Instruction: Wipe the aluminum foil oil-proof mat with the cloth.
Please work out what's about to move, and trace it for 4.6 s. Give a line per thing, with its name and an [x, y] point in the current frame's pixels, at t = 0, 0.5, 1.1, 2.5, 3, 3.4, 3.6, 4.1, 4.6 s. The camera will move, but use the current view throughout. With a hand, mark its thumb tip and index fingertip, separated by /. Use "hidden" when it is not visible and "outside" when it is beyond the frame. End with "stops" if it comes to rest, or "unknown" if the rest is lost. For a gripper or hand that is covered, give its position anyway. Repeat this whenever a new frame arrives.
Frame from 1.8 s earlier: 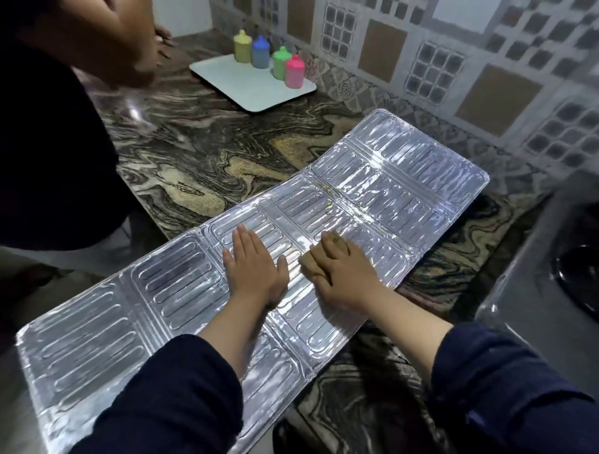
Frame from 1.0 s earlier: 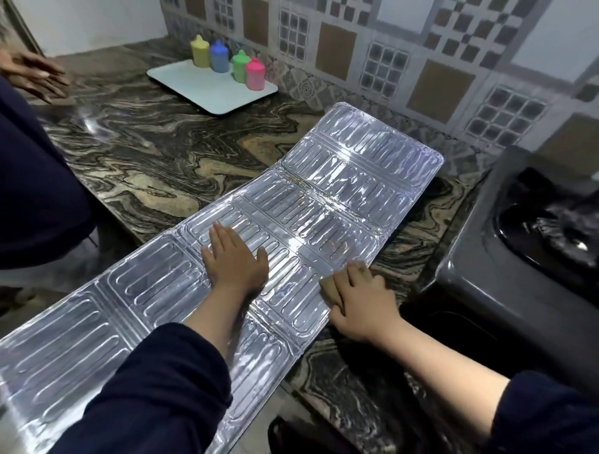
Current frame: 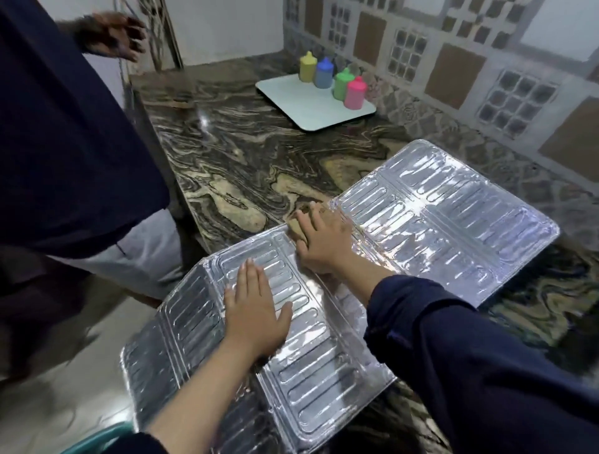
foldable aluminum foil mat: [323, 300] [325, 296] [324, 299] [320, 298] [322, 305] [313, 328] [308, 325] stops
tan cloth: [304, 226] [305, 225] [313, 234] [386, 343] [392, 350] [364, 267] [326, 225] [318, 230] [318, 226]
left hand: [291, 297]/[257, 264] [309, 276]/[284, 243] [307, 273]/[280, 241] [305, 272]/[279, 241] [299, 279]/[273, 247] [289, 293]/[266, 258] [288, 298]/[264, 259] [296, 287]/[273, 251] [309, 271]/[293, 237]
right hand: [298, 238]/[301, 209] [297, 229]/[312, 200] [300, 235]/[318, 209] [374, 347]/[396, 307] [377, 357]/[399, 336] [343, 264]/[370, 260] [313, 222]/[335, 214] [308, 230]/[322, 211] [313, 229]/[330, 201]

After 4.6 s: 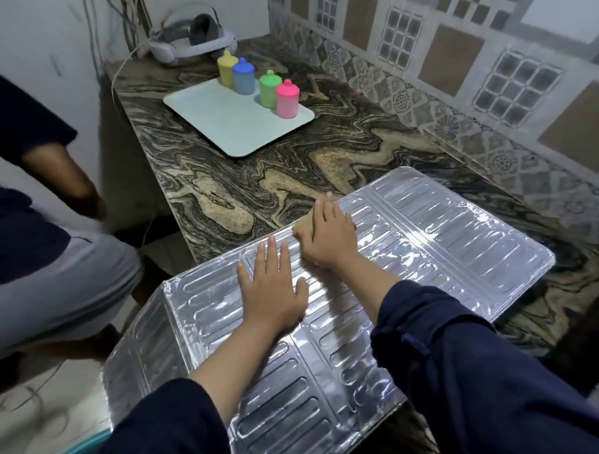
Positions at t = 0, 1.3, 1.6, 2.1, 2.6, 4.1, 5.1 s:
foldable aluminum foil mat: [301, 332] [303, 340] [304, 333] [303, 324] [298, 324] [256, 350] [256, 345]
tan cloth: [309, 226] [356, 294] [373, 317] [404, 370] [405, 391] [307, 231] [367, 305]
right hand: [304, 229]/[321, 198] [346, 300]/[370, 266] [364, 323]/[388, 285] [395, 383]/[423, 350] [392, 406]/[429, 405] [303, 234]/[316, 208] [360, 313]/[377, 279]

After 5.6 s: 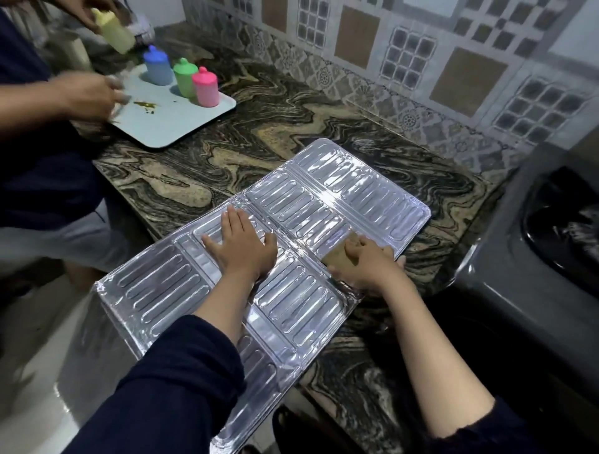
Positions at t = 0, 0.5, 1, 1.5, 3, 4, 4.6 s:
foldable aluminum foil mat: [234, 295] [232, 295] [232, 298] [220, 318] [206, 325] [207, 318] [205, 314]
tan cloth: [343, 255] [342, 254] [359, 270] [316, 215] [301, 211] [354, 264] [348, 295]
left hand: [267, 231]/[237, 207] [267, 231]/[236, 208] [267, 231]/[236, 208] [254, 243]/[226, 218] [264, 231]/[241, 207] stops
right hand: [328, 264]/[343, 239] [331, 261]/[334, 239] [343, 278]/[352, 257] [306, 221]/[320, 209] [284, 207]/[305, 193] [342, 257]/[364, 241] [332, 292]/[369, 278]

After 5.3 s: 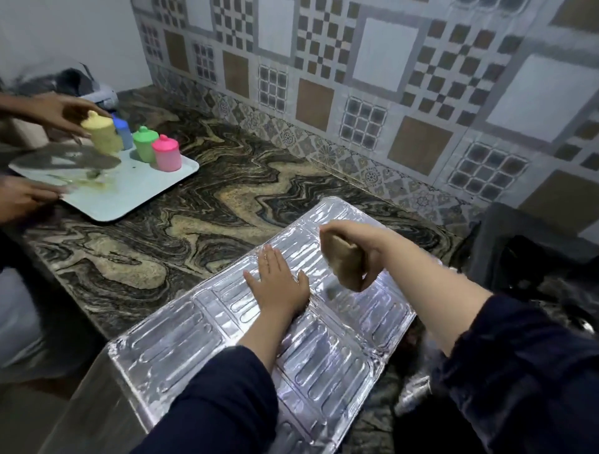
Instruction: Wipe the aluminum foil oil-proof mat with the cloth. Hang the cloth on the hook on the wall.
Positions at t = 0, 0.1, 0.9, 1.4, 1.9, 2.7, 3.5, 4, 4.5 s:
foldable aluminum foil mat: [253, 360] [268, 346] outside stops
tan cloth: [344, 258] [357, 245] [360, 202] [367, 211] [548, 291] outside outside outside outside
left hand: [300, 269]/[273, 248] [306, 260]/[280, 241] [344, 210]/[325, 195] [333, 197]/[317, 191] [500, 264]/[494, 196] outside outside outside outside
right hand: [318, 232]/[331, 257] [328, 220]/[339, 246] [340, 168]/[344, 198] [391, 138]/[351, 164] [550, 239]/[508, 229] outside outside outside outside

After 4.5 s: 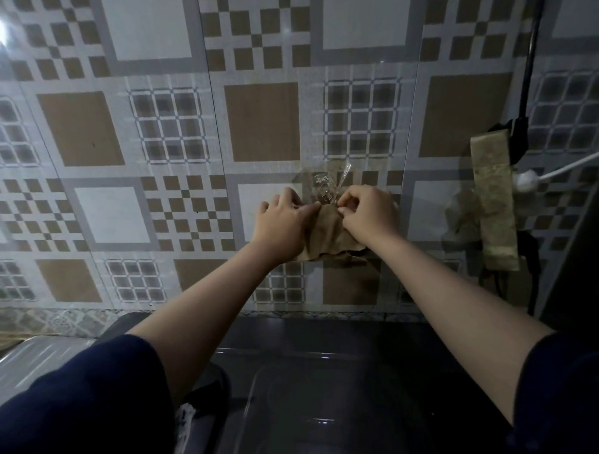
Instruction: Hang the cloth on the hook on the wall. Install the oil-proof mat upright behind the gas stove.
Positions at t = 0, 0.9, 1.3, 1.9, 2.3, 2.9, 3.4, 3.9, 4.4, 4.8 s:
foldable aluminum foil mat: [28, 365] [28, 365] [28, 365] [28, 365] [28, 365] [28, 365] hidden outside outside hidden
tan cloth: [327, 232] [338, 231] [334, 215] [331, 234] [328, 238] [333, 227] stops
left hand: [307, 223]/[318, 194] [340, 272]/[338, 235] [341, 245]/[335, 208] [324, 268]/[324, 229] [312, 281]/[285, 227] outside outside outside outside unknown
right hand: [343, 206]/[336, 205] [354, 250]/[339, 209] [358, 220]/[340, 191] [348, 259]/[337, 222] [342, 270]/[361, 221] [17, 411]/[51, 356] outside outside outside outside

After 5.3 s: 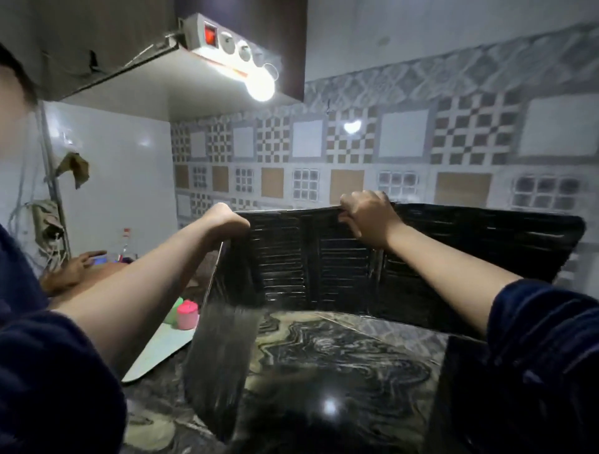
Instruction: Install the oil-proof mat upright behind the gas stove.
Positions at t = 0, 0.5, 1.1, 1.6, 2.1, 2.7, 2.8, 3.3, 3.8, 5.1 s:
foldable aluminum foil mat: [314, 262] [403, 274] [463, 291] [480, 306] [512, 325] [504, 323] [501, 322] [505, 320] [505, 320] [503, 327]
left hand: [238, 231]/[235, 232] [350, 243]/[365, 235] [405, 260]/[411, 255] [435, 272]/[441, 265] [450, 285]/[452, 283] [447, 280]/[446, 282] [446, 279]/[443, 280] [441, 282]/[440, 291] [458, 284]/[462, 292] [576, 308]/[553, 286]
right hand: [345, 216]/[349, 207] [466, 244]/[461, 231] [535, 268]/[526, 253] [555, 275]/[547, 268] [585, 304]/[580, 299] [571, 299]/[569, 291] [574, 299]/[573, 287] outside outside outside

